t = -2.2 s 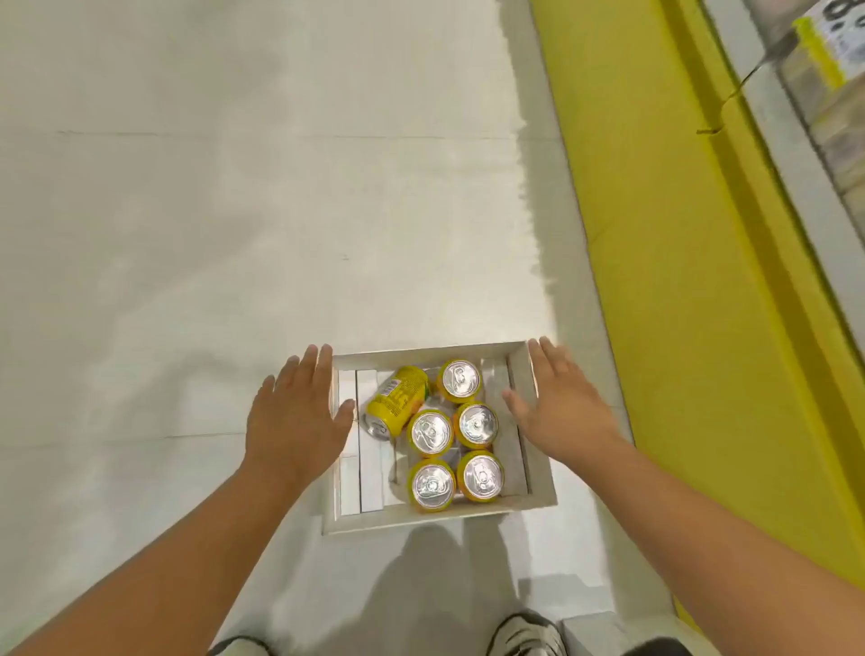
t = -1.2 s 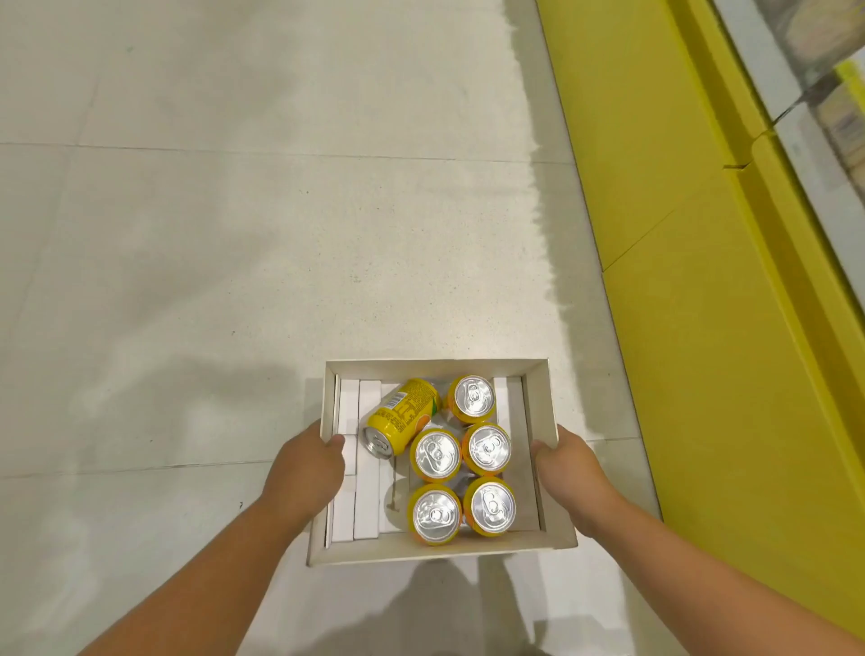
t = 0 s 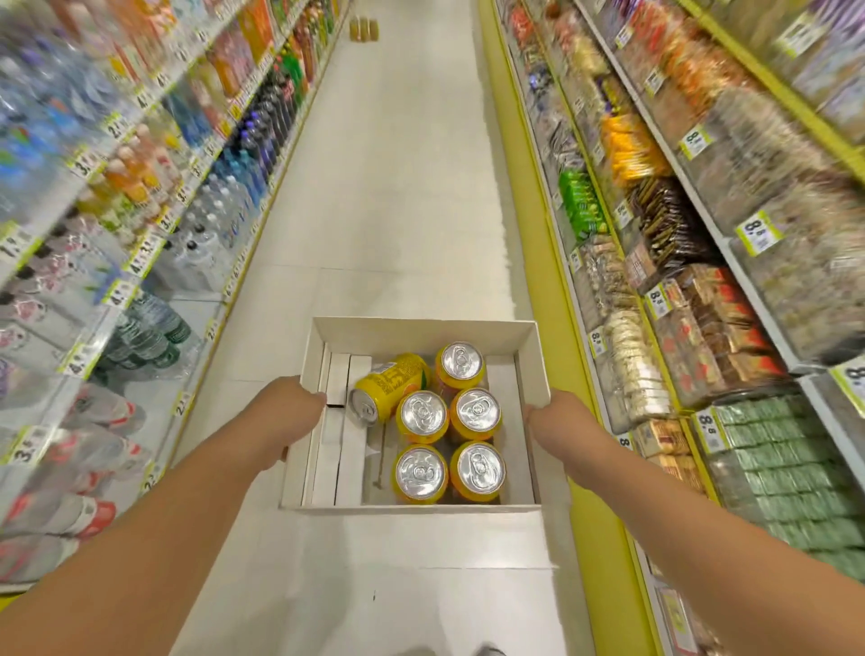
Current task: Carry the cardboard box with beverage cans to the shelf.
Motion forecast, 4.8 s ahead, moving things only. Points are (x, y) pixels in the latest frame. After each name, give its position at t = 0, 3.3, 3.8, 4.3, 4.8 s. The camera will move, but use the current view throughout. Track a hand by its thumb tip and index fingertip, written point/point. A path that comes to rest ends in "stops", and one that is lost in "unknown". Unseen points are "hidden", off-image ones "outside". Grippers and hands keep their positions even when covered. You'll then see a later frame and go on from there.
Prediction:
white cardboard box: (422, 415) outside outside outside outside
yellow beverage can: (388, 388) outside outside outside outside
yellow beverage can: (459, 368) outside outside outside outside
yellow beverage can: (422, 418) outside outside outside outside
yellow beverage can: (474, 415) outside outside outside outside
yellow beverage can: (420, 473) outside outside outside outside
yellow beverage can: (477, 471) outside outside outside outside
left hand: (321, 392)/(316, 397) outside outside outside outside

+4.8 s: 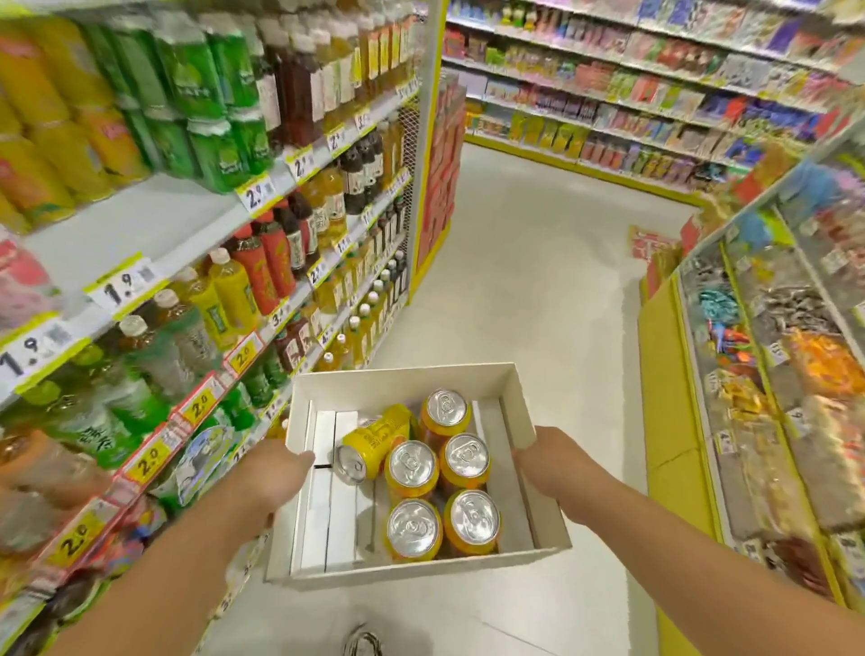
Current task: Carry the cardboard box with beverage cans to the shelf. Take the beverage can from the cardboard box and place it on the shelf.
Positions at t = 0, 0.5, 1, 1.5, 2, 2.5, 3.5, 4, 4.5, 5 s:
white cardboard box: (412, 473) (380, 368) (376, 352) (353, 453) (353, 523) (338, 550) (332, 544) stops
yellow beverage can: (372, 442) (342, 364) (340, 368) (322, 472) (329, 533) (318, 557) (312, 555) stops
yellow beverage can: (445, 415) (387, 328) (362, 321) (335, 422) (335, 493) (324, 522) stops
yellow beverage can: (411, 468) (377, 372) (374, 362) (353, 460) (351, 523) (337, 548) stops
yellow beverage can: (464, 461) (414, 356) (393, 336) (366, 429) (359, 497) (344, 523) stops
yellow beverage can: (412, 529) (393, 413) (405, 387) (385, 477) (377, 534) (359, 557) (349, 550) stops
yellow beverage can: (472, 522) (433, 394) (423, 359) (397, 444) (383, 506) (366, 531) (356, 529) stops
left hand: (308, 452)/(302, 459) (294, 381)/(289, 392) (312, 400)/(309, 414) (302, 515)/(310, 518) (320, 567)/(319, 572) (310, 591)/(313, 593) (297, 584)/(285, 597) (323, 552)/(293, 572) (327, 565)/(296, 573) (323, 554)/(299, 558)
right hand: (515, 454)/(504, 459) (444, 336)/(439, 344) (413, 308)/(407, 317) (377, 399)/(374, 407) (368, 469)/(368, 471) (352, 497)/(348, 497) (341, 502)/(340, 501) (317, 517)/(309, 507) (319, 530)/(310, 515) (320, 533)/(312, 519)

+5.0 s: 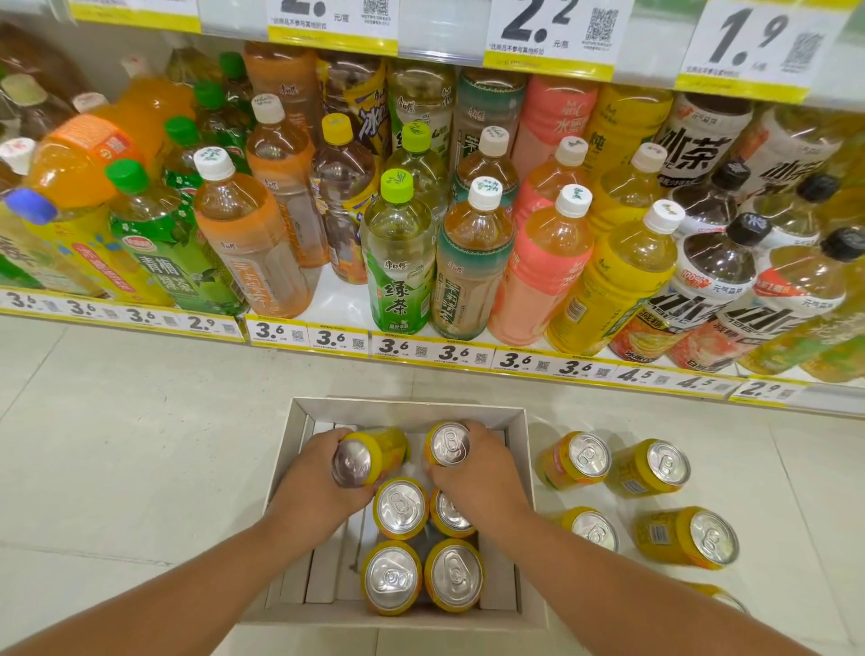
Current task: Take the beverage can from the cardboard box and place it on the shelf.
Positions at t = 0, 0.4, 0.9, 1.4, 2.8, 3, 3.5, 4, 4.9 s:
yellow beverage can: (368, 456) (378, 441) (427, 358) hidden hidden hidden hidden hidden hidden
yellow beverage can: (447, 446) (458, 439) (525, 375) hidden hidden hidden hidden hidden hidden
left hand: (379, 493)/(363, 438) (405, 469)/(381, 423) (457, 406)/(433, 323) unknown
right hand: (420, 467)/(445, 432) (434, 461)/(451, 429) (494, 400)/(528, 324) unknown

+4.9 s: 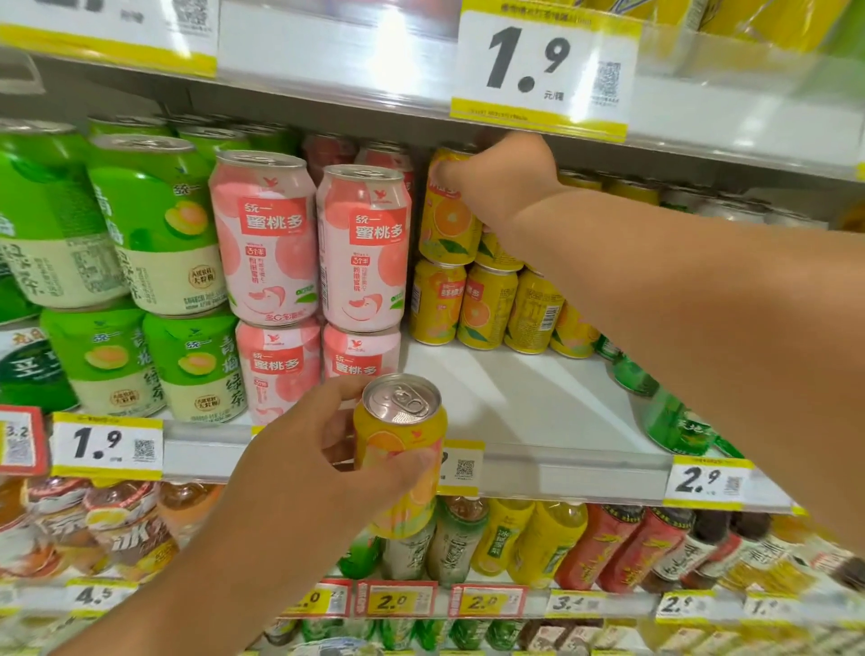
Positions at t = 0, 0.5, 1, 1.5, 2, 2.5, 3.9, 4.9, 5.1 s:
yellow beverage can: (399, 453) (416, 419) (416, 412) (418, 410) (423, 410) (474, 394) (449, 318) (442, 324) (443, 326)
left hand: (438, 463)/(409, 391) (454, 420)/(425, 363) (455, 407)/(424, 354) (455, 405)/(423, 350) (456, 402)/(429, 353) (519, 368)/(471, 321) (494, 424)/(415, 350) (467, 533)/(425, 438) (468, 552)/(432, 434)

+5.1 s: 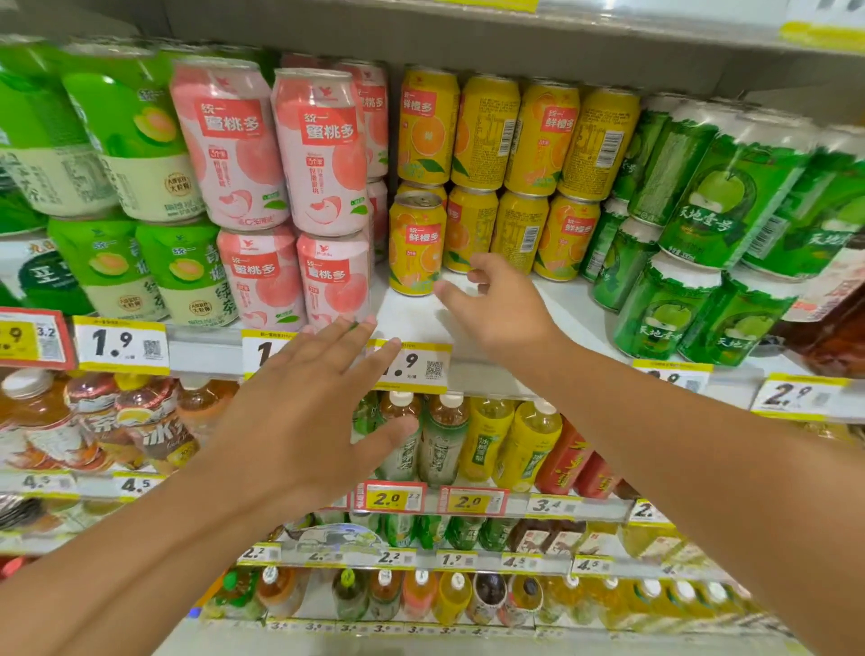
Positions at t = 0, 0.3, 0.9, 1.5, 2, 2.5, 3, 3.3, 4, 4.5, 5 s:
yellow beverage can: hidden outside outside outside outside outside outside outside (504, 382) (492, 241) (485, 256)
yellow beverage can: hidden outside outside outside outside outside outside outside (591, 390) (568, 251) (548, 262)
left hand: (414, 419)/(396, 333) (428, 503)/(404, 413) outside outside outside outside outside outside/(357, 652) (553, 389)/(497, 319) (533, 241)/(494, 209) (515, 251)/(483, 227)
right hand: (437, 284)/(463, 262) (492, 458)/(483, 408) outside outside outside outside outside outside (565, 405)/(587, 336) (542, 252)/(576, 207) (527, 253)/(549, 219)

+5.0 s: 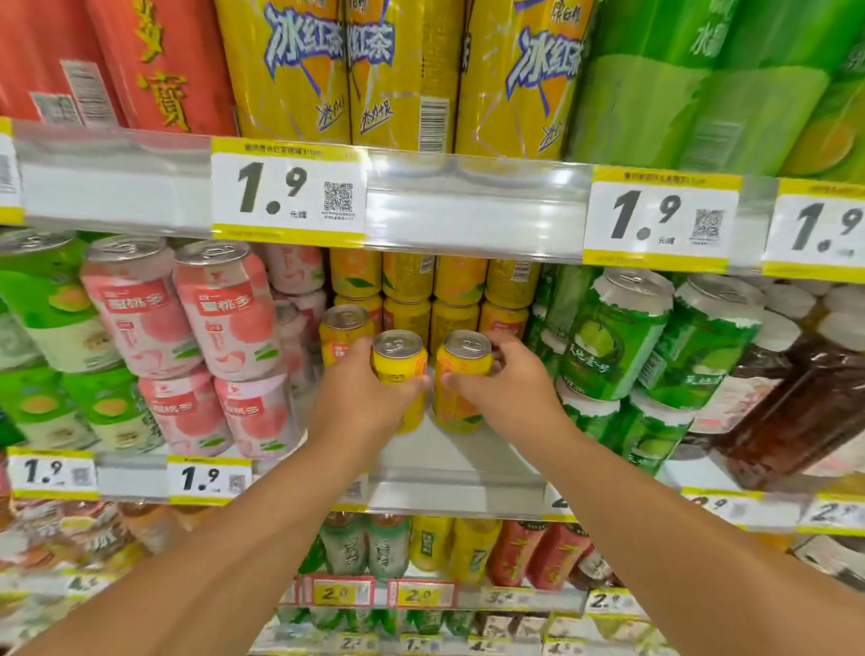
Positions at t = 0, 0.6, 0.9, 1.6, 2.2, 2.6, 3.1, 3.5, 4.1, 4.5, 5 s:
yellow beverage can: (399, 379) (402, 376) (402, 375) (402, 358) (402, 362) (402, 362) hidden hidden hidden hidden hidden
yellow beverage can: (461, 380) (460, 377) (461, 377) (455, 357) (455, 360) (455, 360) hidden hidden hidden hidden hidden
left hand: (429, 371)/(398, 350) (418, 393)/(385, 370) (413, 405)/(381, 400) (416, 386)/(391, 390) (406, 492)/(375, 423) outside/(383, 579) outside outside outside outside outside
right hand: (440, 373)/(467, 334) (450, 394)/(484, 360) (442, 409)/(466, 395) (442, 388)/(465, 389) (437, 492)/(460, 425) outside/(478, 570) outside outside outside outside outside

